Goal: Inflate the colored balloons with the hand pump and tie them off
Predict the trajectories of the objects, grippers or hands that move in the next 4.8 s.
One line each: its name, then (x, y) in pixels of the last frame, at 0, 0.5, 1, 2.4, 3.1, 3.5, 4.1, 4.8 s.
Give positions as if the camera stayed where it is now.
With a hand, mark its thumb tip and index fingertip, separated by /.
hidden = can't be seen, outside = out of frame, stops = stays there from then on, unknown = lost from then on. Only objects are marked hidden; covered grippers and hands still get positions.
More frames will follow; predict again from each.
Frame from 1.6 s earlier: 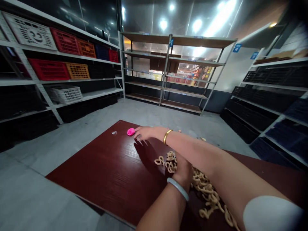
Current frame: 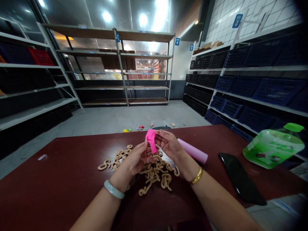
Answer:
pink balloon: (151, 139) (151, 140) (114, 136) (120, 136) (115, 134) (123, 134) (115, 132) (122, 134)
pink hand pump with black nozzle: (191, 150) (191, 150) (181, 145) (153, 149) stops
left hand: (151, 144)/(154, 144) (156, 149)/(155, 149) (120, 134)/(122, 131) (125, 131)/(134, 132) (123, 131)/(125, 130) (130, 133)/(131, 132) (130, 133)/(123, 126) (128, 132)/(131, 133)
right hand: (159, 133)/(156, 132) (157, 134)/(153, 133) (178, 150)/(182, 143) (150, 154)/(150, 145) (148, 157)/(148, 151) stops

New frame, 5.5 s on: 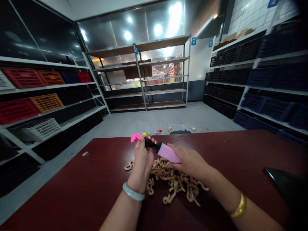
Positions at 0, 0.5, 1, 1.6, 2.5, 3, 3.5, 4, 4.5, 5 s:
pink balloon: (136, 137) (115, 134) (132, 132) (105, 139) (107, 139) (123, 136) (106, 138) (124, 137) (119, 137) (109, 136)
pink hand pump with black nozzle: (169, 153) (172, 152) (171, 152) (179, 159) (177, 161) (175, 159) (179, 162) (178, 160) (176, 162) (183, 159)
left hand: (145, 135)/(147, 138) (127, 133)/(128, 133) (145, 134)/(148, 137) (119, 136)/(118, 138) (126, 136)/(125, 138) (142, 136)/(141, 140) (128, 136)/(126, 138) (144, 137)/(142, 140) (139, 136)/(137, 139) (134, 136)/(133, 138)
right hand: (170, 164)/(167, 145) (178, 161)/(171, 142) (173, 163)/(167, 143) (182, 167)/(172, 151) (179, 168)/(170, 153) (176, 166)/(167, 151) (181, 169)/(170, 154) (178, 166)/(169, 152) (179, 171)/(169, 155) (187, 169)/(175, 155)

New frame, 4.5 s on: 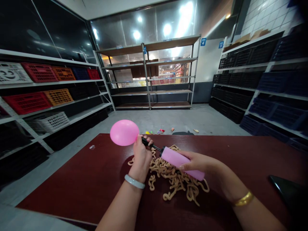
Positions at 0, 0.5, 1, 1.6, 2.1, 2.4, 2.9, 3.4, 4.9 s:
pink balloon: (125, 133) (116, 132) (128, 130) (118, 132) (129, 131) (106, 134) (131, 132) (117, 131) (105, 132)
pink hand pump with black nozzle: (178, 161) (186, 159) (176, 159) (186, 161) (173, 159) (187, 161) (181, 159) (182, 161) (191, 160)
left hand: (144, 134)/(142, 137) (139, 133)/(138, 135) (148, 134)/(145, 137) (141, 133)/(140, 136) (148, 134)/(147, 137) (132, 131)/(129, 134) (152, 135)/(152, 139) (140, 132)/(139, 135) (131, 130)/(131, 133)
right hand: (180, 170)/(171, 155) (188, 169)/(177, 155) (178, 168)/(169, 152) (188, 169)/(176, 154) (174, 168)/(166, 151) (191, 170)/(177, 152) (182, 167)/(172, 150) (184, 168)/(173, 151) (199, 168)/(183, 152)

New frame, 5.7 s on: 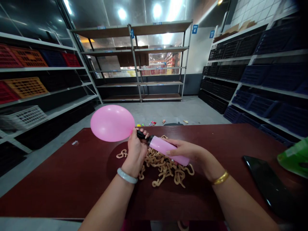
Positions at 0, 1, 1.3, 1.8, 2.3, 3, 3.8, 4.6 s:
pink balloon: (113, 123) (110, 124) (97, 125) (93, 126) (111, 125) (90, 129) (105, 119) (88, 121)
pink hand pump with black nozzle: (166, 148) (170, 148) (174, 148) (178, 149) (170, 148) (177, 149) (167, 149) (172, 147)
left hand: (136, 126)/(137, 129) (142, 128)/(143, 131) (128, 125)/(128, 128) (126, 125)/(126, 128) (142, 128)/(142, 131) (126, 126)/(126, 130) (136, 128)/(136, 129) (127, 124)/(128, 127)
right hand: (168, 156)/(160, 140) (171, 155)/(162, 139) (176, 156)/(165, 140) (183, 156)/(169, 140) (171, 155)/(162, 139) (182, 157)/(167, 141) (169, 156)/(160, 139) (174, 154)/(164, 138)

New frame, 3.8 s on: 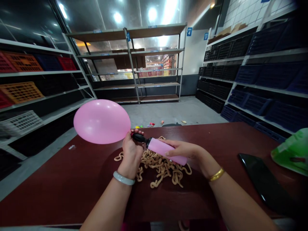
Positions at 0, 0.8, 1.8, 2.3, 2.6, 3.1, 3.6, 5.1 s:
pink balloon: (102, 122) (85, 125) (116, 117) (160, 112) (164, 111) (169, 107) (151, 106) (144, 115)
pink hand pump with black nozzle: (164, 150) (168, 148) (196, 140) (199, 146) stops
left hand: (133, 130)/(133, 131) (124, 127)/(125, 130) (136, 128)/(137, 133) (157, 138)/(155, 145) (165, 140)/(162, 147) (165, 141)/(165, 141) (141, 130)/(140, 132) (144, 133)/(142, 135)
right hand: (166, 157)/(157, 140) (171, 155)/(161, 139) (199, 148)/(197, 142) (161, 139)/(158, 142) (163, 138)/(162, 140) (165, 134)/(166, 135) unknown

